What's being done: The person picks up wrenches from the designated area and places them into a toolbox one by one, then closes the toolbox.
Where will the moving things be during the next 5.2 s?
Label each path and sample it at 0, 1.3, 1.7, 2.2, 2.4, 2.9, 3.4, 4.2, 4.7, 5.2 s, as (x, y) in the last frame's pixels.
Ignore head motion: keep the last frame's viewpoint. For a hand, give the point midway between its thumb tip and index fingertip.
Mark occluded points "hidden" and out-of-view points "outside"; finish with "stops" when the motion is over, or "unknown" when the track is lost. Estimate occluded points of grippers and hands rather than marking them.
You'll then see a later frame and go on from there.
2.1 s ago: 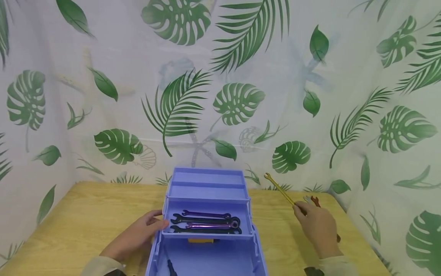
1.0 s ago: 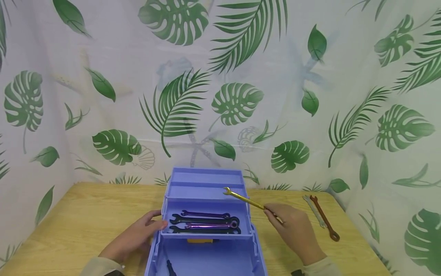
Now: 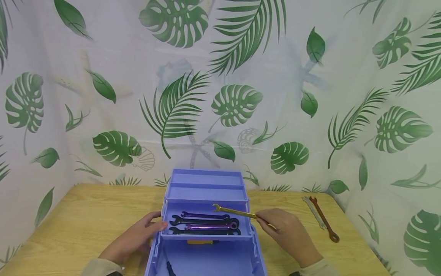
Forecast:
gold wrench: (243, 214) (213, 222) (208, 226) stops
right hand: (259, 211) (234, 215) (232, 216) (261, 207) (265, 208) (267, 208) (266, 209) (268, 210) (301, 209) (318, 219)

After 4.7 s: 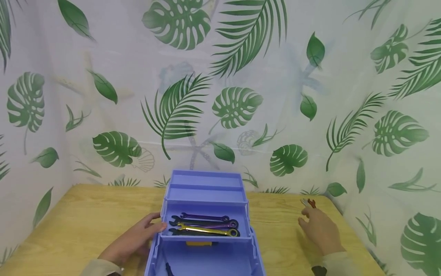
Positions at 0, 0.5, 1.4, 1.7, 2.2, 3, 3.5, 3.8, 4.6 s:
silver wrench: (306, 205) (312, 214) (311, 217) (309, 218) (308, 217) (305, 219) stops
right hand: (300, 211) (317, 221) (317, 224) (315, 227) (314, 219) (310, 225) (309, 225) (309, 225) (308, 221)

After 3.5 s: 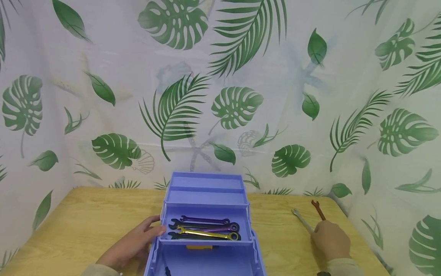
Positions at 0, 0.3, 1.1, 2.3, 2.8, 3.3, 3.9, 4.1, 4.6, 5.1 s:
silver wrench: (305, 224) (305, 224) (304, 223) (284, 204) (279, 204) (273, 202) (260, 209) (259, 210) (255, 215) (254, 217)
right hand: (312, 228) (312, 228) (311, 224) (290, 206) (288, 205) (283, 204) (273, 207) (270, 208) (268, 213) (267, 213)

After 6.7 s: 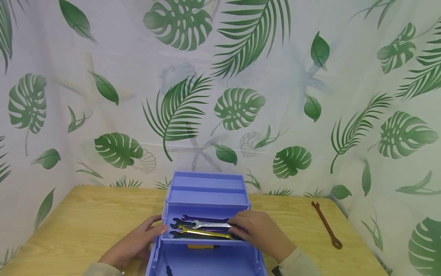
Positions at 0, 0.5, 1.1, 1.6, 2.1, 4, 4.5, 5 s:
right hand: (236, 220) (263, 213) (268, 214) stops

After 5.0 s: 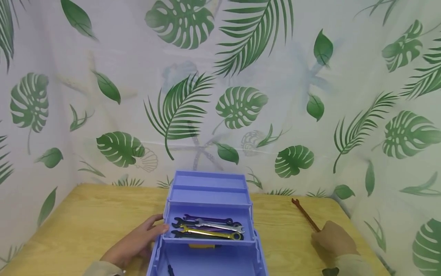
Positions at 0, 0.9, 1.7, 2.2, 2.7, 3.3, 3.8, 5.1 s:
red wrench: hidden (302, 220) (301, 221) (299, 217) (285, 200) (277, 198) (277, 198) (243, 203)

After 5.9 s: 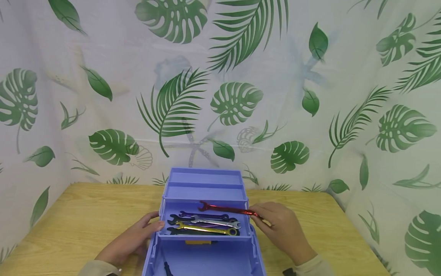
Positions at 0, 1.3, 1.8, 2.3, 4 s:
red wrench: (232, 210) (212, 216) (211, 215) (209, 207) (209, 207)
right hand: (254, 206) (238, 210) (234, 209) (257, 197) (256, 208)

